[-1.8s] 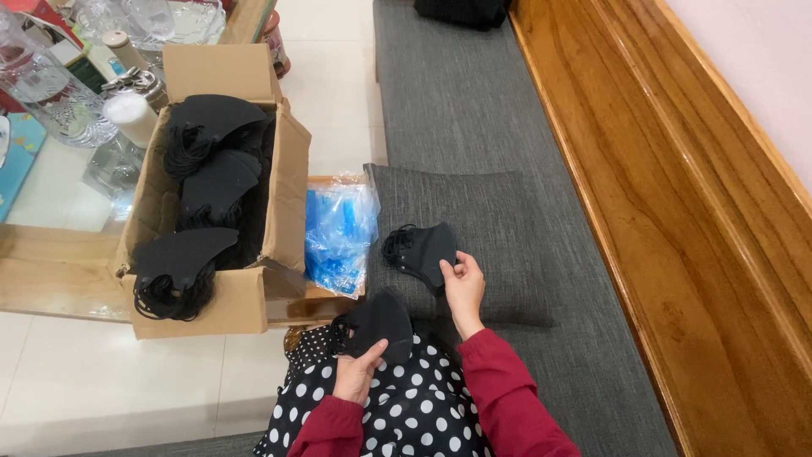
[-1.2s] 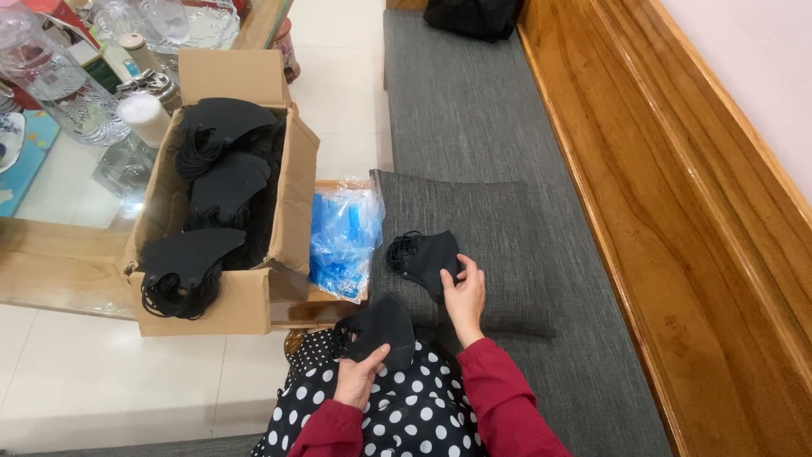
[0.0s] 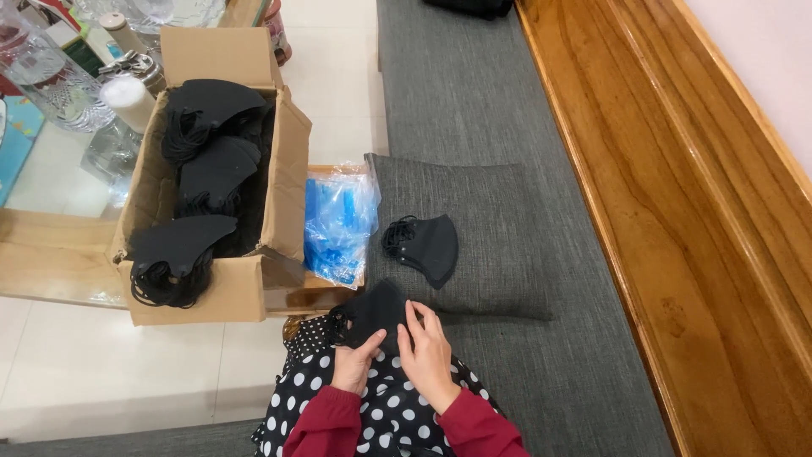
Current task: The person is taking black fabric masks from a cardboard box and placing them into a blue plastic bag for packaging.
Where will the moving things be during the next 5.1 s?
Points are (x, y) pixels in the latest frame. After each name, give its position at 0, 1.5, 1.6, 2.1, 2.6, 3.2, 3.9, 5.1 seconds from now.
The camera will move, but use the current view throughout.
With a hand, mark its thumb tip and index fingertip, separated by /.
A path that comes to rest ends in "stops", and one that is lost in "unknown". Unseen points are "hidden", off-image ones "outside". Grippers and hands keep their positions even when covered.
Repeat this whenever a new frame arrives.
black fabric mask: hidden (386, 289) (409, 252) (425, 249) stops
right hand: (401, 330)/(406, 305) (414, 290)/(410, 281) (430, 263)/(432, 258) (442, 255)/(451, 248) (440, 258)/(453, 245) (419, 295)/(418, 288) (400, 323)/(403, 302) (406, 313)/(396, 300)

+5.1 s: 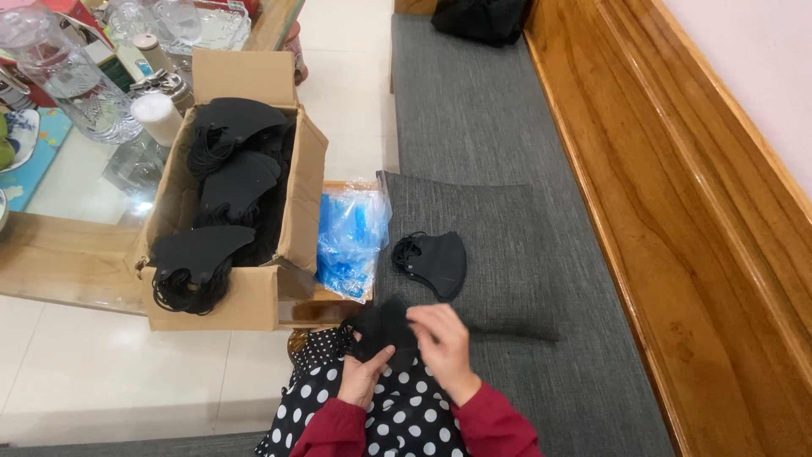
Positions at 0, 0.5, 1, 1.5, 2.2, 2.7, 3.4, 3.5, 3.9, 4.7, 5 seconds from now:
black fabric mask: (386, 321) (434, 260) (432, 263) (432, 262) (432, 262) (432, 262) (432, 262) (432, 262) hidden hidden hidden
black fabric mask: hidden hidden hidden hidden hidden hidden (385, 318) (387, 317) (426, 263) stops
right hand: (416, 327)/(407, 314) (454, 270)/(460, 262) (451, 276)/(465, 259) (427, 276)/(432, 247) (418, 289)/(420, 261) (406, 342)/(410, 315) (405, 337)/(399, 327) (413, 323)/(410, 316) (449, 272)/(451, 269) (451, 271)/(459, 261) (450, 271)/(462, 258)

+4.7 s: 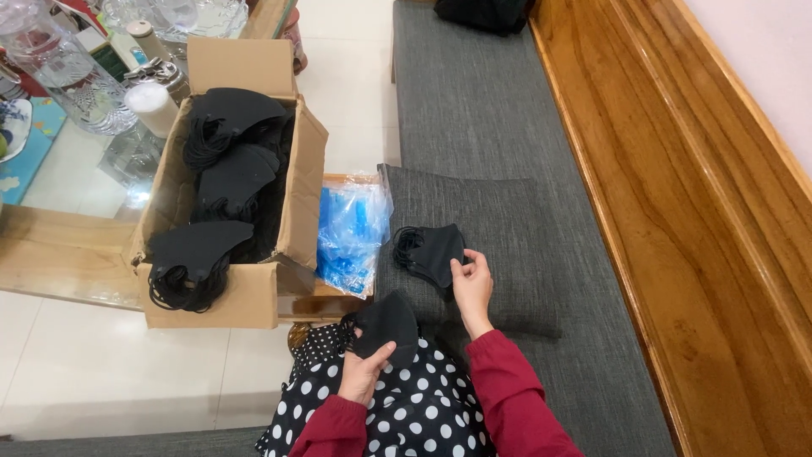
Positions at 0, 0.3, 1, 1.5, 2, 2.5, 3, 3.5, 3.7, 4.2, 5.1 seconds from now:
black fabric mask: hidden hidden hidden hidden hidden hidden (387, 316) (413, 270) (430, 249) (433, 254) (433, 255)
right hand: (455, 263)/(463, 254) (454, 264)/(466, 250) (419, 307)/(416, 300) (406, 334)/(410, 316) (407, 333)/(411, 308) (406, 330)/(410, 304) (401, 331)/(407, 324) (434, 283)/(440, 276) (453, 254)/(452, 252) (456, 258)/(463, 254) (454, 260)/(461, 248)

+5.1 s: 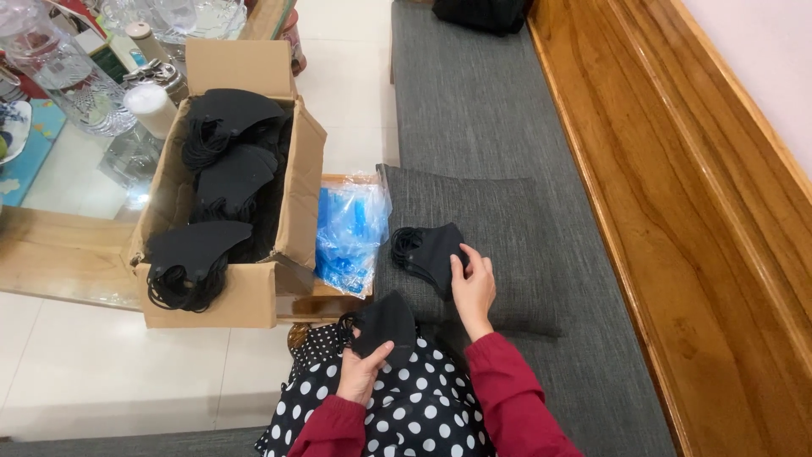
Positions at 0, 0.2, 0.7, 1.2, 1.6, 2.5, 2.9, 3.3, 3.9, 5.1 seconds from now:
black fabric mask: hidden hidden hidden (388, 315) (386, 314) (433, 255) stops
right hand: (454, 259)/(461, 248) (446, 282)/(449, 271) (405, 341)/(414, 313) (405, 341)/(408, 330) (412, 329)/(407, 321) (458, 266)/(465, 251) (455, 266)/(455, 253) (454, 269)/(452, 256) (426, 312)/(421, 304) (406, 345)/(409, 338)

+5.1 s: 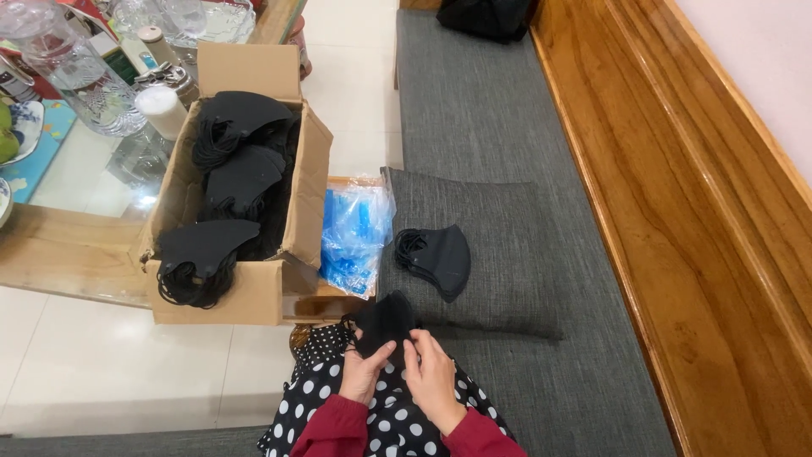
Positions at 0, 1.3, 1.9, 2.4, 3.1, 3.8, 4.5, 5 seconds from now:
black fabric mask: (390, 320) (439, 256) (438, 255) (441, 255) (441, 255) (441, 255) hidden hidden
black fabric mask: hidden hidden hidden hidden hidden (388, 316) (439, 255) (441, 256)
right hand: (407, 346)/(410, 338) (460, 268)/(471, 252) (455, 271)/(455, 257) (455, 271)/(457, 254) (408, 339)/(416, 308) (415, 328)/(413, 316) (463, 265)/(467, 259) (462, 267)/(474, 254)

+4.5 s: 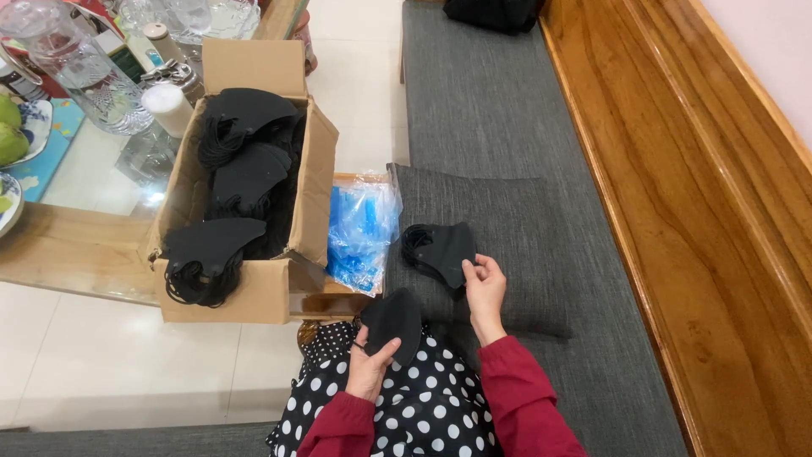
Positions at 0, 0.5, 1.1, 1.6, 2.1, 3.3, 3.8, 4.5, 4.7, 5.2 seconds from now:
black fabric mask: hidden hidden hidden hidden (393, 316) (424, 262) (445, 252) stops
left hand: (395, 344)/(385, 320) (395, 344)/(384, 321) (396, 343)/(386, 321) (397, 342)/(387, 320) (397, 342)/(388, 325) (398, 346)/(373, 307) stops
right hand: (467, 264)/(471, 257) (465, 266)/(478, 252) (465, 266)/(477, 254) (422, 314)/(421, 308) (405, 334)/(410, 321) (438, 277)/(438, 269) (467, 257)/(467, 251) (463, 260)/(480, 236) (462, 259)/(473, 238) (460, 257)/(465, 242)

